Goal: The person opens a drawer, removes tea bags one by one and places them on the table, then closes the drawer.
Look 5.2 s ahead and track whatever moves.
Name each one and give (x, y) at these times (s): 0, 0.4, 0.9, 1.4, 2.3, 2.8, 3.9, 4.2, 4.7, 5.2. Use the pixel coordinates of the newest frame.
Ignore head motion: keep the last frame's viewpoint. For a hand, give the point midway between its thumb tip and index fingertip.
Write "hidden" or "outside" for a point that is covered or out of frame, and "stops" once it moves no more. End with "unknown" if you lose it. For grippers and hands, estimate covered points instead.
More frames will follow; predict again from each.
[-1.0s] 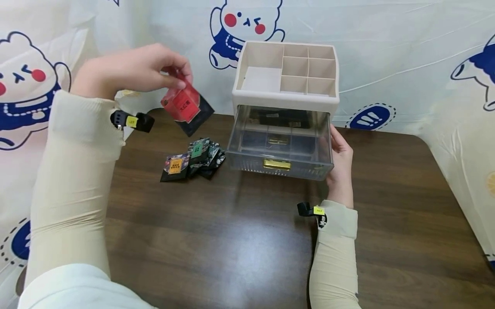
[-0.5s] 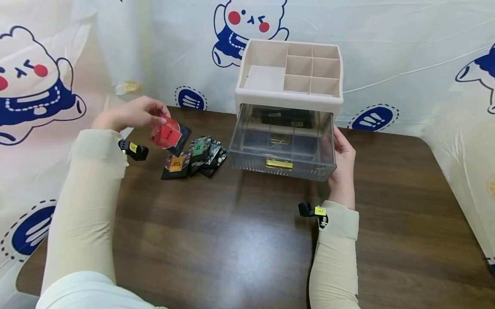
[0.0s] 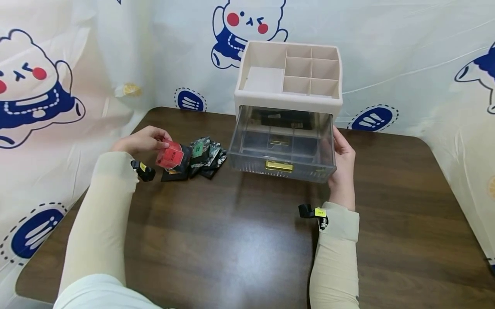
clear drawer with gold handle: (282, 149) (282, 149) (282, 149) (283, 150) (286, 136) (285, 123) stops
clear drawer with gold handle: hidden hidden hidden hidden (286, 148) (286, 148) (284, 141) (284, 142) (282, 148) (278, 156)
left hand: (162, 145) (170, 140) (210, 133) (264, 165) (272, 136) (273, 117) (268, 136) (268, 139) (266, 148) (262, 165)

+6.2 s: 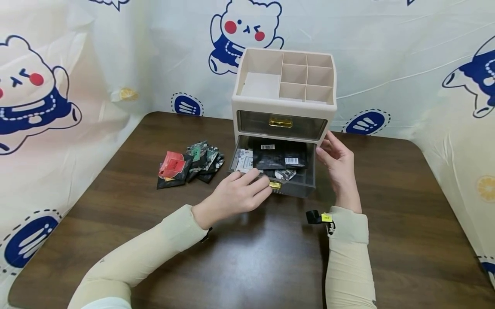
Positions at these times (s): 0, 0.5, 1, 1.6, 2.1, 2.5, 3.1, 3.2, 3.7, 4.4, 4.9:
black tea bag with barcode: (268, 155) (268, 155) (268, 155) (273, 160) (271, 165) (270, 168) (271, 169) (271, 169) (269, 164) (221, 126) (200, 152)
left hand: (258, 185) (256, 188) (264, 180) (266, 150) (265, 164) (265, 164) (267, 160) (268, 160) (259, 154) (197, 120) (177, 148)

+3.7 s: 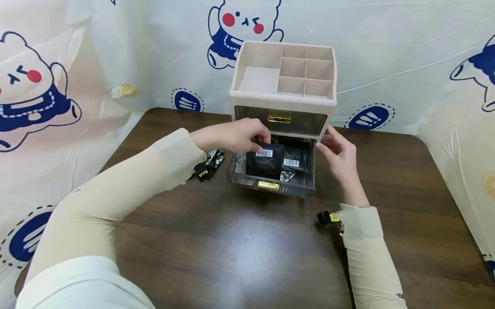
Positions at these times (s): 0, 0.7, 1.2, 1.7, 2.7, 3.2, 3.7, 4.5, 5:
black tea bag with barcode: (265, 161) (214, 122) (196, 149) (199, 160) (189, 189) stops
white and black tea bag: (241, 164) (241, 164) (241, 164) (241, 164) (241, 164) (241, 164) (241, 164) (255, 163) (255, 162)
left hand: (257, 150) (194, 116) (175, 145) (180, 157) (195, 133) (249, 127) (268, 149) (260, 157) (259, 159)

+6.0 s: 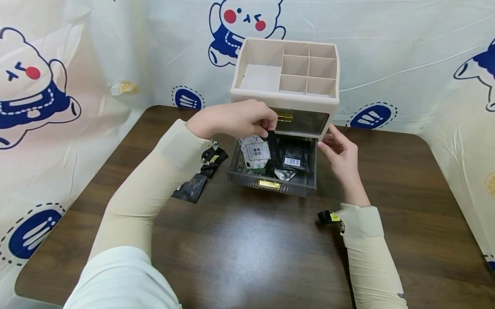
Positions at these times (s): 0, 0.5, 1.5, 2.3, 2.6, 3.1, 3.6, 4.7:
white and black tea bag: (259, 150) (241, 138) (195, 146) (199, 163) (196, 164) (196, 168) (197, 175) (197, 175)
left hand: (261, 134) (236, 117) (178, 131) (184, 151) (182, 152) (181, 153) (183, 133) (282, 144)

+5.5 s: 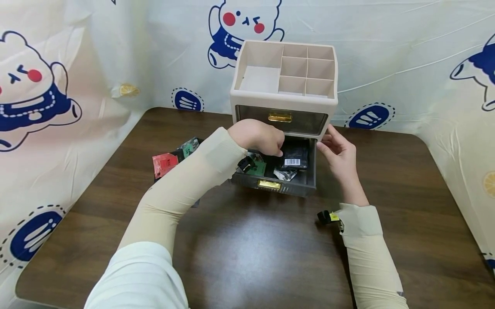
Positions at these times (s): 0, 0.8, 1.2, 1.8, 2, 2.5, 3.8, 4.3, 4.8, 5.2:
green patterned tea bag: (259, 165) (258, 164) (261, 163) (258, 157) (254, 152) (233, 137) (178, 166) (177, 171) (179, 172) (177, 175)
left hand: (270, 153) (262, 149) (265, 144) (262, 142) (256, 136) (231, 117) (167, 152) (168, 156) (169, 152) (173, 129)

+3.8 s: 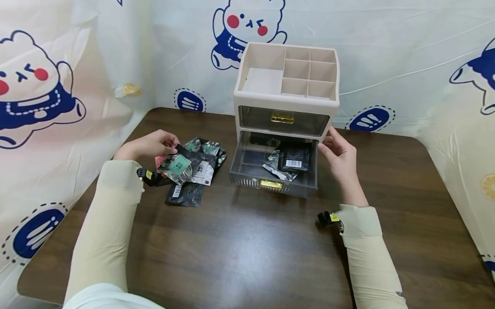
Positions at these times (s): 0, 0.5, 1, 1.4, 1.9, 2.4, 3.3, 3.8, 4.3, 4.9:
green patterned tea bag: (180, 166) (179, 170) (181, 172) (180, 178) stops
black tea bag with barcode: (295, 157) (295, 157) (295, 157) (295, 157) (295, 157) (295, 157) (294, 161) (293, 171) stops
left hand: (170, 151) (170, 155) (171, 152) (177, 129) (216, 114) (287, 133) (303, 154) (297, 166) (299, 159) (296, 159)

